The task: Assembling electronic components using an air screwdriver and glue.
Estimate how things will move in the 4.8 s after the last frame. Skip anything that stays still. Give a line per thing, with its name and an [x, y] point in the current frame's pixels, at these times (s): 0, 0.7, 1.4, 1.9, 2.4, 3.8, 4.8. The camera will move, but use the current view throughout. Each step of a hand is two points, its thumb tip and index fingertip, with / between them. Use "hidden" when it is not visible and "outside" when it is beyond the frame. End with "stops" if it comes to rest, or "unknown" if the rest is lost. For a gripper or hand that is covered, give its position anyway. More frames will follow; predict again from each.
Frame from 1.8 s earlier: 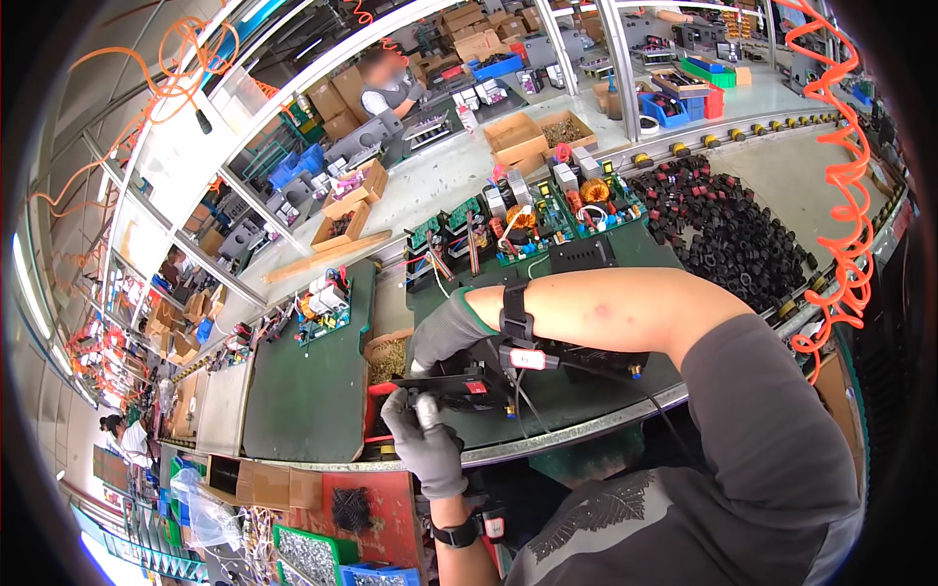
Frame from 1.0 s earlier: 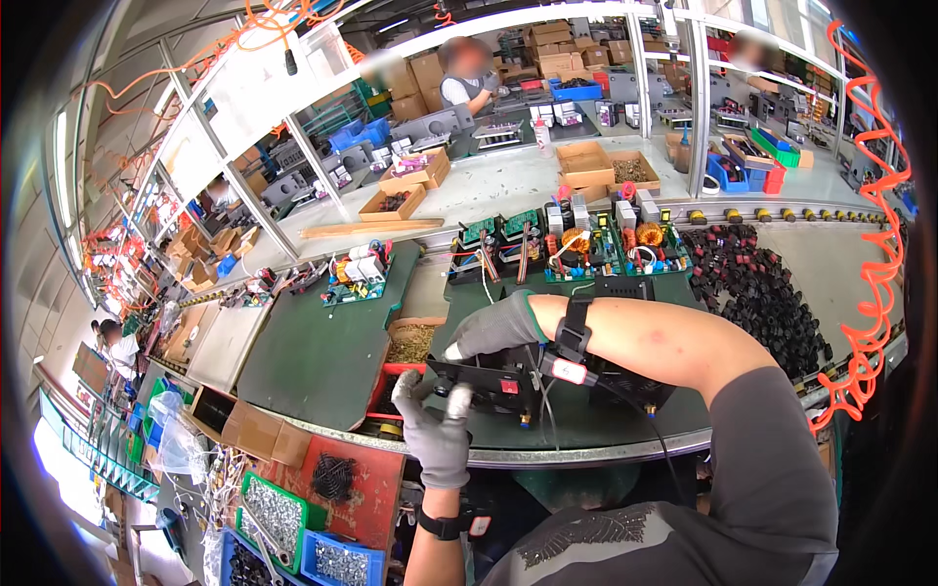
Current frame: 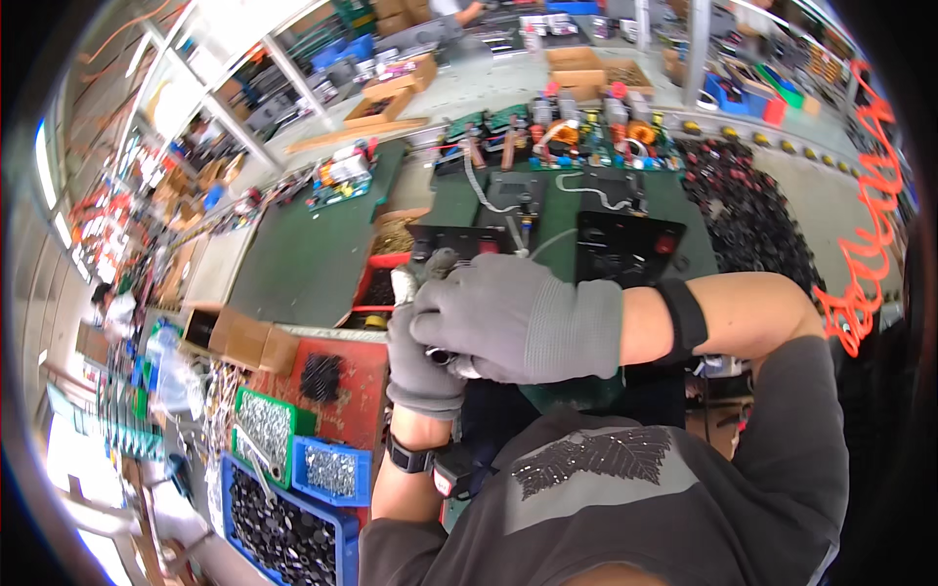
black plastic ring nut: hidden [699, 256] [673, 258] hidden hidden hidden hidden
black plastic cable gland: hidden hidden [555, 259] [549, 247] [543, 235] hidden hidden
left hand: [423, 301]/[443, 267] [618, 335]/[617, 313] [576, 265]/[555, 240] [556, 259]/[544, 243] [552, 250]/[533, 241] [584, 251]/[555, 226] [575, 249]/[569, 227]
right hand: [461, 362]/[443, 329] [607, 353]/[620, 314] [674, 266]/[671, 251] [564, 209]/[540, 205] [558, 219]/[538, 211] [567, 216]/[557, 215] [584, 219]/[567, 217]

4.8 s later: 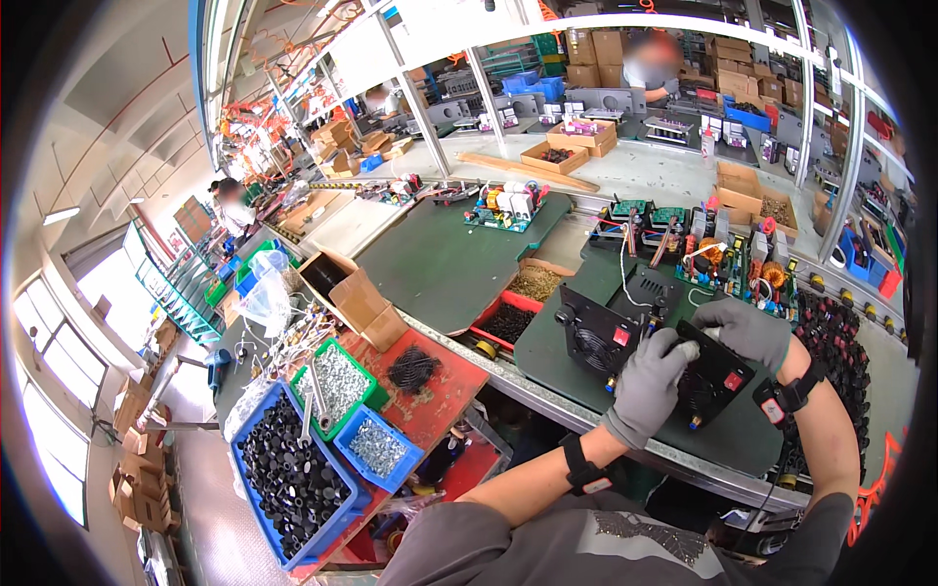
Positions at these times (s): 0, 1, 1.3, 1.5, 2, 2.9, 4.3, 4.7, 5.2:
left hand: [688, 365]/[692, 345] [673, 366]/[672, 344] [676, 363]/[672, 342] [673, 364]/[677, 345] [678, 371]/[671, 337] [664, 367]/[686, 352] [625, 385]/[632, 351] [598, 415]/[602, 394] [570, 420]/[573, 396]
right hand: [706, 342]/[693, 334] [683, 338]/[672, 329] [673, 328]/[671, 324] [679, 331]/[676, 332] [678, 328]/[676, 336] [680, 338]/[686, 332] unknown

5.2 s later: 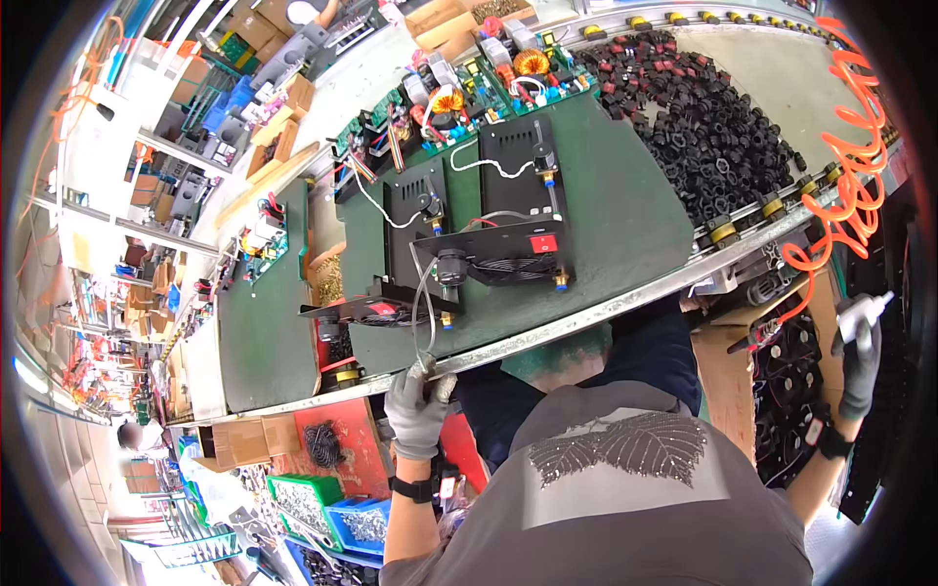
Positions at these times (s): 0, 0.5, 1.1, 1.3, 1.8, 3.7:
white glue bottle: [862, 315] [570, 176] [467, 232] [472, 249] [477, 278] [462, 193]
left hand: [452, 379]/[432, 361] [397, 392]/[379, 380] [403, 397]/[395, 391] [403, 402]/[394, 397] [418, 390]/[407, 383] [356, 378]/[356, 371]
right hand: [862, 316]/[849, 296] [571, 199]/[554, 150] [477, 217]/[443, 195] [486, 216]/[454, 200] [503, 203]/[477, 199] [415, 189]/[419, 168]

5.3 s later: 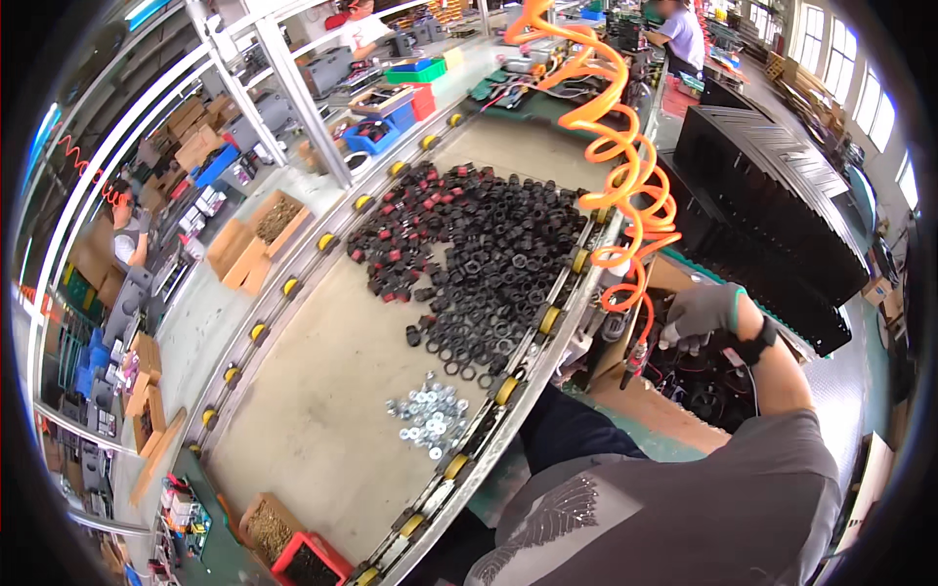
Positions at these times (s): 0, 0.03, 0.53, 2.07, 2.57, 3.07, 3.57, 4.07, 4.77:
green work pallet: [213, 535] [213, 535] [225, 582] [338, 421] [339, 414] stops
bare black metal chassis panel: hidden hidden hidden hidden hidden [739, 219] [348, 481] [283, 447] [301, 446]
left hand: [236, 548]/[244, 559] [243, 560]/[247, 568] [263, 571]/outside [461, 447]/[424, 427] [457, 454]/[423, 430] [507, 554]/[312, 476] [416, 566]/[340, 544] [338, 556]/[351, 531] [373, 524]/[375, 512]
right hand: [666, 341]/[675, 346] [653, 345]/[662, 348] [548, 448]/[529, 435] [552, 167]/[561, 156] unknown

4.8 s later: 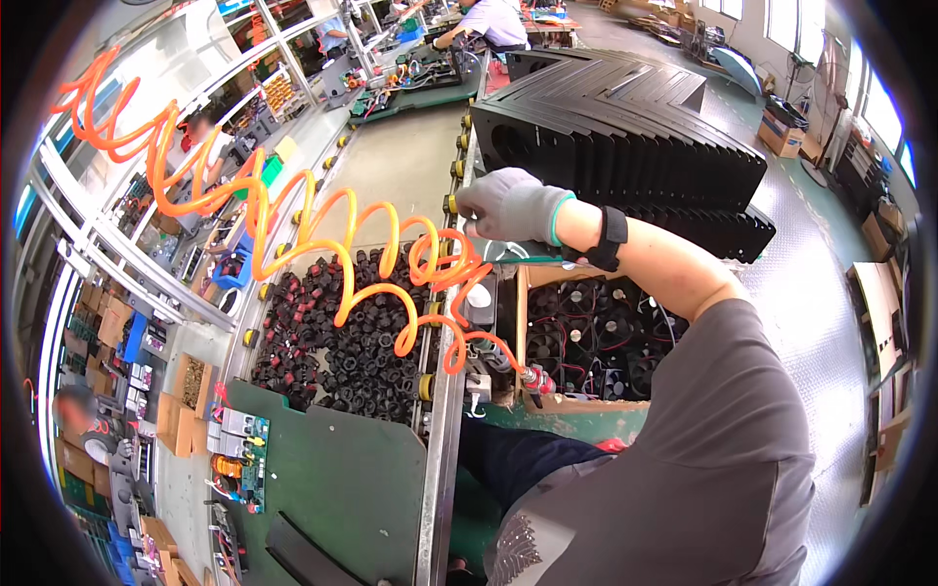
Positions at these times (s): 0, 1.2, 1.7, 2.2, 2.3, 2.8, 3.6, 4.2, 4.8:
bare black metal chassis panel: [305, 557] [324, 570] [318, 584] outside [376, 578] [369, 567] stops
bare black metal chassis panel: hidden hidden hidden [387, 466] [367, 501] [369, 469] [366, 523] stops
right hand: [472, 229]/[474, 215] [459, 161]/[457, 153] unknown

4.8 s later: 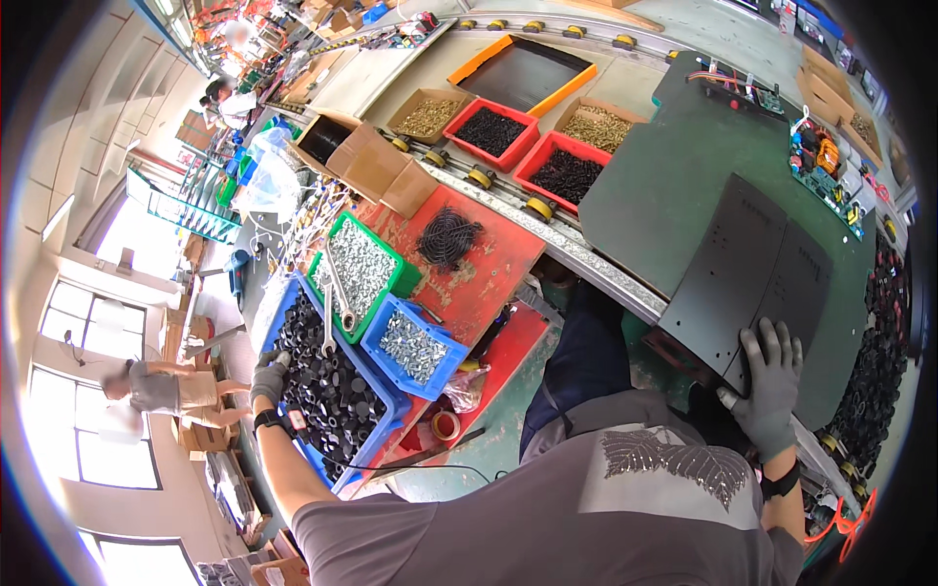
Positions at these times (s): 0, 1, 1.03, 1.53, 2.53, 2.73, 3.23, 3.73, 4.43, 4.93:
red air screwdriver: [778, 528] [778, 528] [778, 528] [778, 528] [829, 501] [842, 391] [822, 333] [852, 348] [871, 378] [856, 416]
handful of black rubber feet: [273, 360] [522, 188] [588, 199] [651, 225] [749, 278] stops
left hand: [291, 357]/[287, 354] [515, 215]/[524, 203] [602, 211]/[605, 199] [761, 288]/[769, 256] [692, 203]/[696, 195] [607, 191]/[611, 172] [441, 303]/[433, 278] [687, 311]/[685, 280] [348, 309]/[340, 294] [370, 257]/[363, 252]
right hand: [730, 394]/[751, 333] [723, 397]/[744, 344] [724, 398]/[747, 346] [725, 558]/[731, 553] [841, 522]/[870, 461] [877, 385]/[859, 357] [817, 328]/[845, 315] [846, 361]/[846, 345] [845, 365]/[865, 338] [828, 397]/[850, 368]

